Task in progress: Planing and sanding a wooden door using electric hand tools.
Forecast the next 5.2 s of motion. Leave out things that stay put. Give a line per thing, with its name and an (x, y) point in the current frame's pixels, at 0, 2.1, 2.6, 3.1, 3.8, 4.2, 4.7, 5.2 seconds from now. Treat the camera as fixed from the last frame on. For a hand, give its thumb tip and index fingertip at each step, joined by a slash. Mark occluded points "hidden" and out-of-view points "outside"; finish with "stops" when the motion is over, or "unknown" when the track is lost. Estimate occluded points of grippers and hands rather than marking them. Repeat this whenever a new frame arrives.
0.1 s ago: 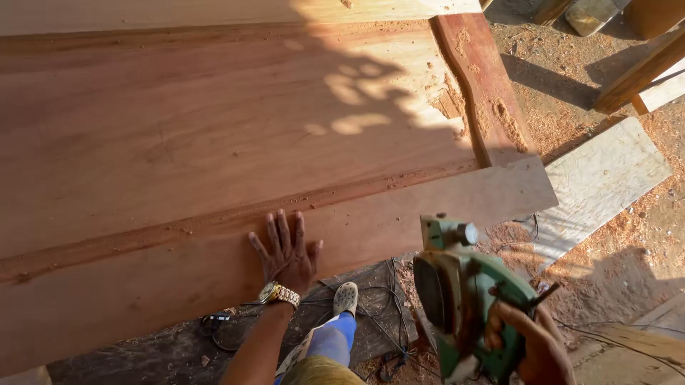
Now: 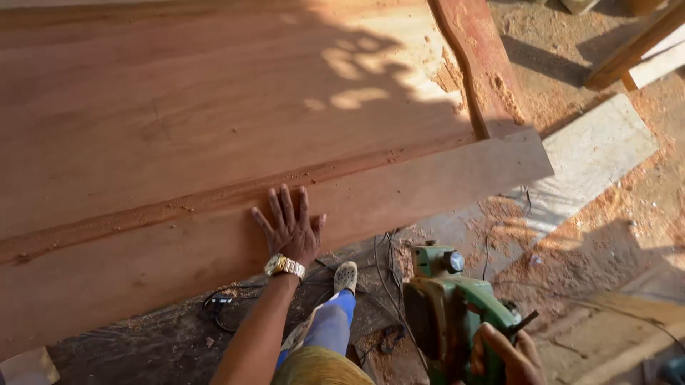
green electric planer: (455, 315) hidden hidden hidden outside outside outside outside
left hand: (322, 220)/(300, 190) outside outside outside outside outside outside outside

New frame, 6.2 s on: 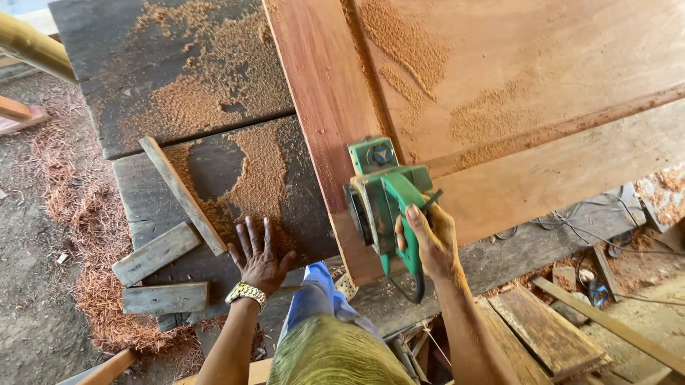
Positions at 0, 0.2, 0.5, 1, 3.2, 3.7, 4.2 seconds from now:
green electric planer: (387, 209) (400, 213) (425, 261) (380, 283) (290, 62) (269, 5) outside
black planer power cord: (412, 295) (424, 311) (450, 363) (418, 378) (363, 217) (352, 179) (336, 125)
left hand: (293, 254)/(266, 220) (292, 253)/(264, 220) (293, 250)/(265, 217) (295, 249)/(267, 215) (347, 254)/(349, 250) unknown
right hand: (413, 211)/(402, 216) (432, 221)/(417, 221) (454, 277)/(438, 259) (401, 297)/(391, 278) (291, 52)/(295, 71) outside/(279, 16) outside

